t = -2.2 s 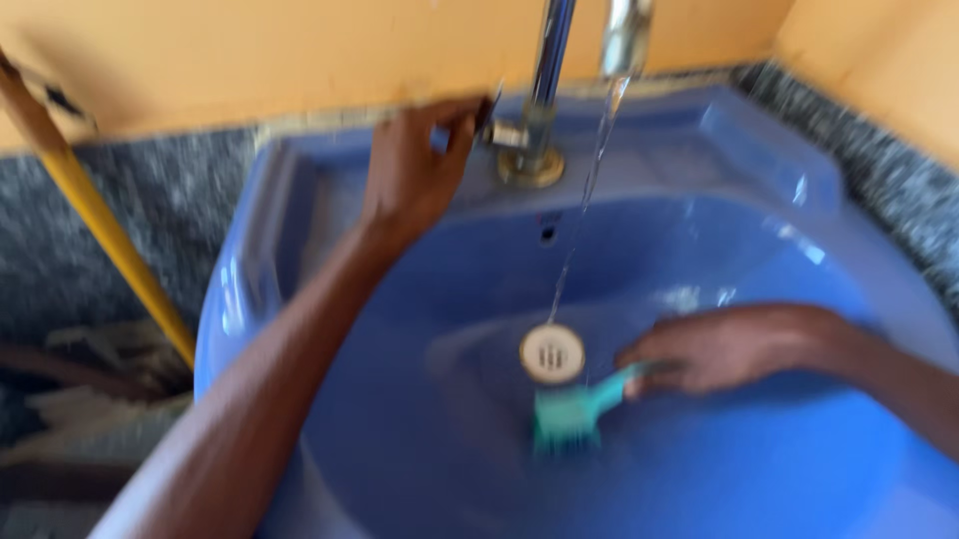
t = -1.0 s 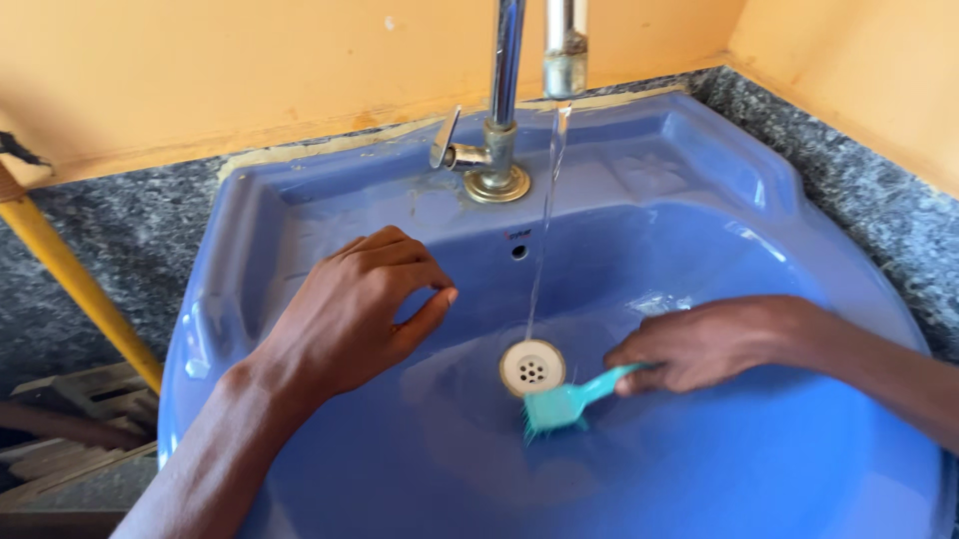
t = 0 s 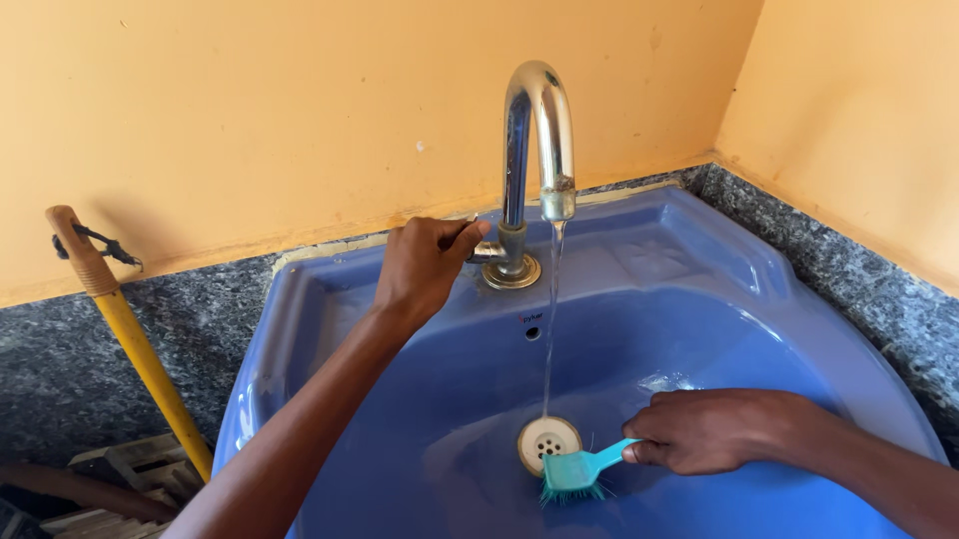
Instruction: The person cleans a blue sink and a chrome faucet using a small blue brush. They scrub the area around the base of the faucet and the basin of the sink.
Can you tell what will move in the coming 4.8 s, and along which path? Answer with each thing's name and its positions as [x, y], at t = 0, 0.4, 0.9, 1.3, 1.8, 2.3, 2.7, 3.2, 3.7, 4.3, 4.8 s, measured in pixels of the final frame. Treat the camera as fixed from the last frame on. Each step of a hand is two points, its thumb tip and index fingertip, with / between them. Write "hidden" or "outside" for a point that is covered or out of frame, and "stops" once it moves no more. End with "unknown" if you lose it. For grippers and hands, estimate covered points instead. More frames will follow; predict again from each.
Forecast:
turquoise scrub brush: [604, 460] [606, 461] [611, 454] [612, 463] [583, 521] [546, 522] [683, 532] outside outside [713, 538] [661, 535]
left hand: [479, 223]/[461, 255] [472, 208]/[464, 250] [475, 247]/[474, 236] [478, 260]/[478, 233] [433, 251]/[402, 169] [406, 250]/[377, 182] [373, 237]/[331, 186] [368, 239]/[329, 189] [373, 241]/[346, 205] [311, 315]/[267, 268] [316, 360]/[263, 323]
right hand: [624, 458]/[652, 459] [631, 462]/[661, 466] [634, 453]/[654, 455] [644, 472]/[656, 464] [624, 506]/[630, 502] [580, 512]/[577, 502] [703, 511]/[756, 509] [668, 513]/[710, 518] [678, 521]/[728, 528] [737, 515]/[771, 521] [688, 504]/[723, 523]

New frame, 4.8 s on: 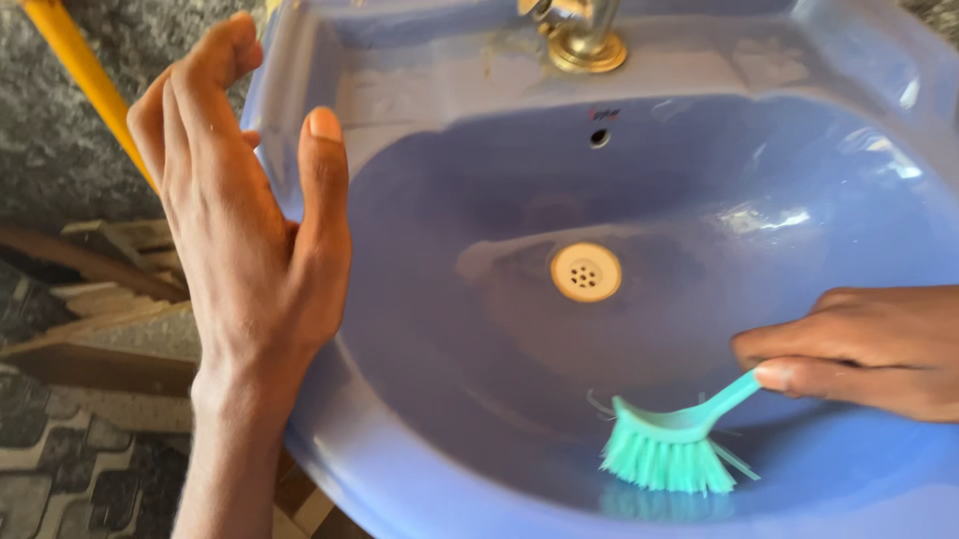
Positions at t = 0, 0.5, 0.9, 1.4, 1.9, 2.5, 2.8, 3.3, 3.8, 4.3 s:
turquoise scrub brush: [719, 404] [643, 400] [580, 379] [580, 390] [589, 392] [536, 378] [556, 388] [567, 381] [581, 349] [578, 349]
left hand: [330, 124]/[243, 49] [324, 125]/[370, 151] [341, 146]/[365, 202] [328, 154]/[346, 215] [332, 155]/[350, 218] [323, 154]/[345, 219] [328, 155]/[350, 219] [329, 160]/[350, 225] [347, 163]/[362, 220] [342, 169]/[360, 222]
right hand: [767, 379]/[801, 402] [683, 381]/[720, 396] [643, 364]/[670, 374] [623, 359]/[609, 367] [627, 388]/[687, 383] [575, 366]/[628, 382] [602, 384]/[668, 385] [602, 370]/[653, 382] [612, 354]/[633, 367] [612, 347]/[645, 351]

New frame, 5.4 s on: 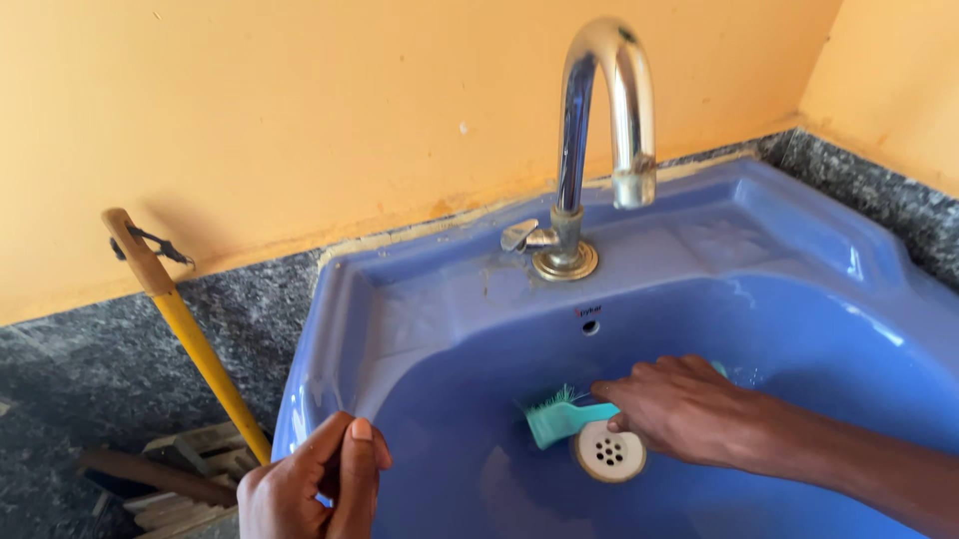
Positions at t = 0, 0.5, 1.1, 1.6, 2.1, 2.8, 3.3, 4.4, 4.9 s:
turquoise scrub brush: [590, 413] [581, 388] [616, 351] [629, 359] [611, 313] [599, 313] [649, 279] [629, 249] [633, 258]
left hand: [359, 424]/[374, 462] [357, 429]/[370, 473] [361, 432]/[369, 468] [356, 433]/[370, 464] [359, 434]/[369, 470] [356, 432]/[363, 440] [353, 431]/[363, 447] [353, 423]/[362, 456] unknown
right hand: [611, 431]/[610, 408] [614, 401]/[615, 386] [647, 373]/[655, 359] [673, 383]/[674, 362] [650, 346]/[661, 336] [640, 332]/[612, 309] [678, 301]/[643, 276] [666, 260]/[689, 254] [683, 283]/[681, 257]

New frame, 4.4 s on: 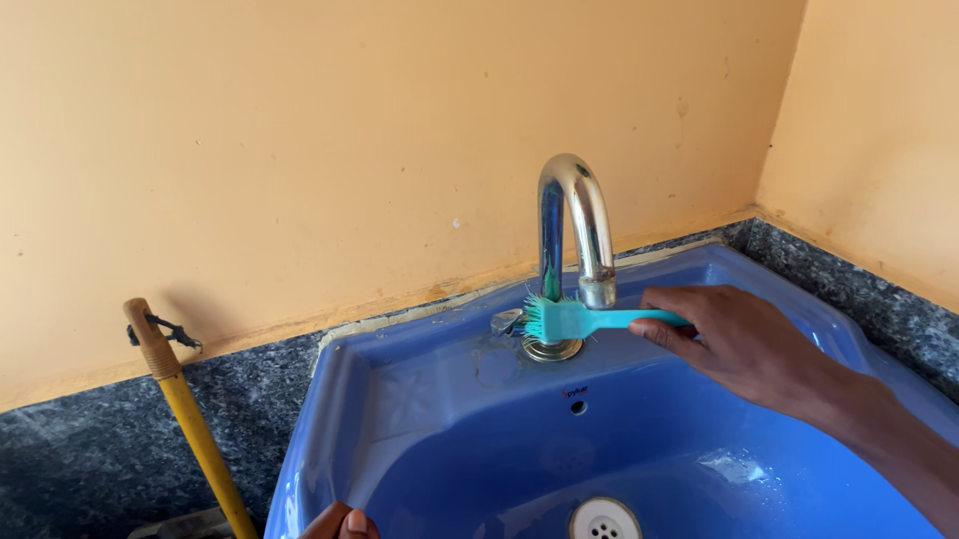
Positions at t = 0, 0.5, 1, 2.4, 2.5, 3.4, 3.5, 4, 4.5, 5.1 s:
turquoise scrub brush: [605, 319] [610, 326] [591, 346] [627, 298] [628, 297] [696, 211] [687, 211] [709, 248] [750, 273] [741, 320]
right hand: [636, 329]/[657, 323] [652, 349]/[651, 325] [628, 355]/[622, 338] [668, 298]/[672, 312] [664, 301]/[667, 318] [730, 226]/[704, 270] [743, 224]/[710, 264] [749, 267]/[749, 231] [788, 299]/[766, 289] [771, 342]/[786, 353]

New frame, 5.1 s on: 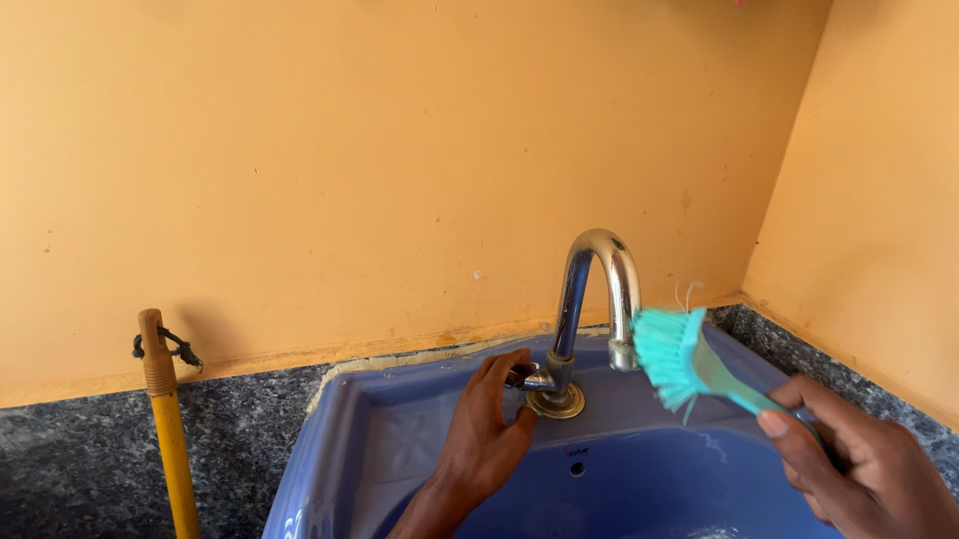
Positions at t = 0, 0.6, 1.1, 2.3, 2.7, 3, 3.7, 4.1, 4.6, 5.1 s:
turquoise scrub brush: [742, 394] [701, 352] [728, 406] [746, 381] [697, 315] [725, 360] [739, 267] [670, 236] [719, 266] [732, 274]
left hand: [526, 412]/[522, 353] [524, 410]/[523, 356] [507, 417]/[521, 353] [495, 405]/[506, 364] stops
right hand: [769, 418]/[781, 429] [725, 399]/[745, 392] [746, 440]/[758, 427] [778, 418]/[779, 423] [755, 342]/[739, 385] [772, 379]/[765, 424] [782, 285]/[778, 260] [722, 245]/[719, 206] [753, 295]/[746, 245] [778, 306]/[778, 266]

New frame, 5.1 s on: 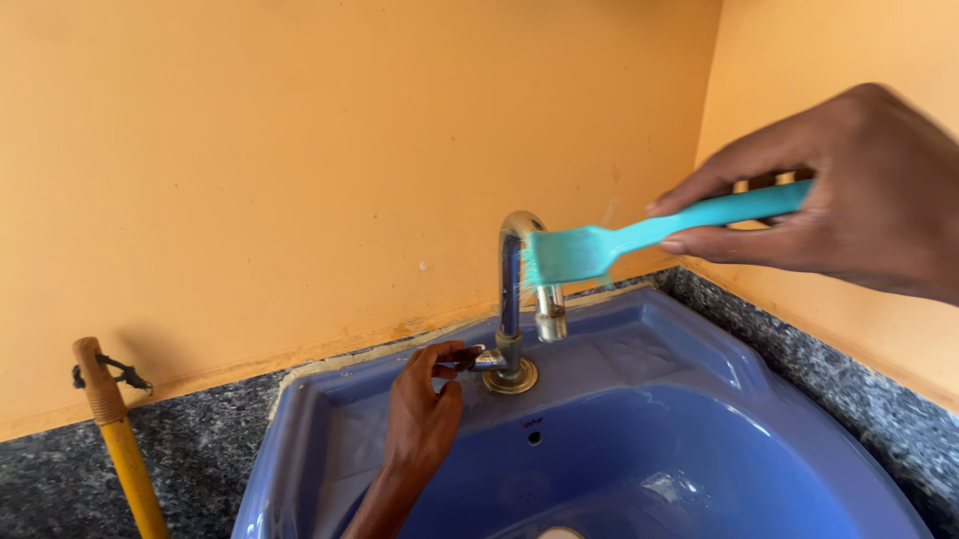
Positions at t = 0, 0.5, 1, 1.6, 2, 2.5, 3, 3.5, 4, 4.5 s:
turquoise scrub brush: [640, 235] [633, 204] [606, 209] [609, 200] [631, 207] [604, 209] [551, 210] [557, 209] [534, 251] [512, 298]
chrome gooseneck faucet spout: [529, 265] [529, 265] [529, 265] [529, 265] [529, 265] [523, 276] [539, 261] [548, 246] [549, 238] [549, 238]
left hand: [446, 392]/[456, 347] [444, 390]/[458, 345] [444, 384]/[455, 342] [470, 351]/[460, 332] [551, 355]/[471, 245] [566, 341]/[520, 245] [595, 329]/[485, 237] [641, 308]/[459, 239] [549, 353]/[433, 275] [429, 329]/[418, 316]
right hand: [682, 260]/[681, 222] [671, 225]/[657, 193] [659, 228]/[619, 220] [652, 217]/[642, 190] [679, 230]/[670, 199] [641, 228]/[633, 199] [578, 246]/[577, 192] [584, 249]/[591, 204] [562, 294]/[549, 250] [585, 378]/[539, 296]

